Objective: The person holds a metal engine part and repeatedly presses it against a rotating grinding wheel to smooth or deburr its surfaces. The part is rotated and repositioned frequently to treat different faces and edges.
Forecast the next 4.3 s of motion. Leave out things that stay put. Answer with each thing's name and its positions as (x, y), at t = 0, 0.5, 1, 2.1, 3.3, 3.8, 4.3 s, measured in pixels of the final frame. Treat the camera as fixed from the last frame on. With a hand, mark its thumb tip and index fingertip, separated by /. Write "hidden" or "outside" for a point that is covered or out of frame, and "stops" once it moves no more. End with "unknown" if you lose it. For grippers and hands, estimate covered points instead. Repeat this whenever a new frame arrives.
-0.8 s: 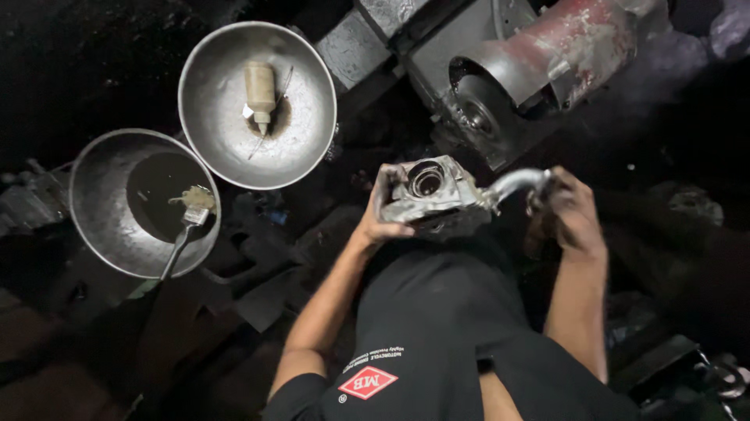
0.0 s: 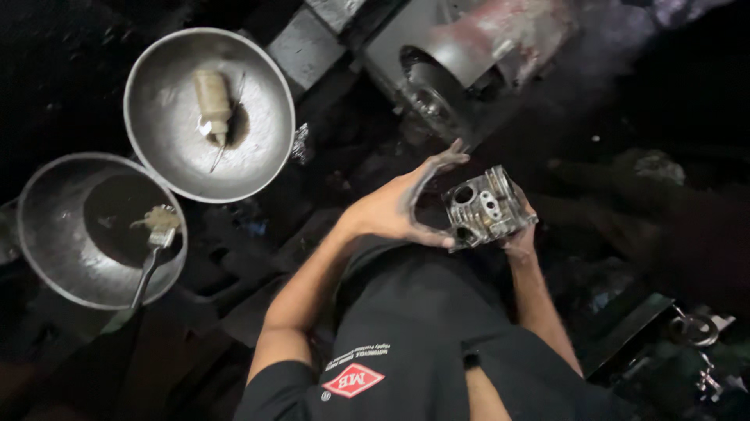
metal engine cylinder head: (489, 208) (454, 169) (453, 155) (525, 212) (496, 189) hidden hidden
left hand: (457, 250)/(471, 165) (459, 181)/(432, 149) (453, 167)/(429, 146) (431, 211)/(432, 204) unknown
right hand: (500, 243)/(504, 180) (463, 184)/(466, 168) (464, 176)/(468, 167) (542, 232)/(509, 215) (526, 251)/(537, 205) (582, 261)/(563, 249) (669, 87)/(646, 76)

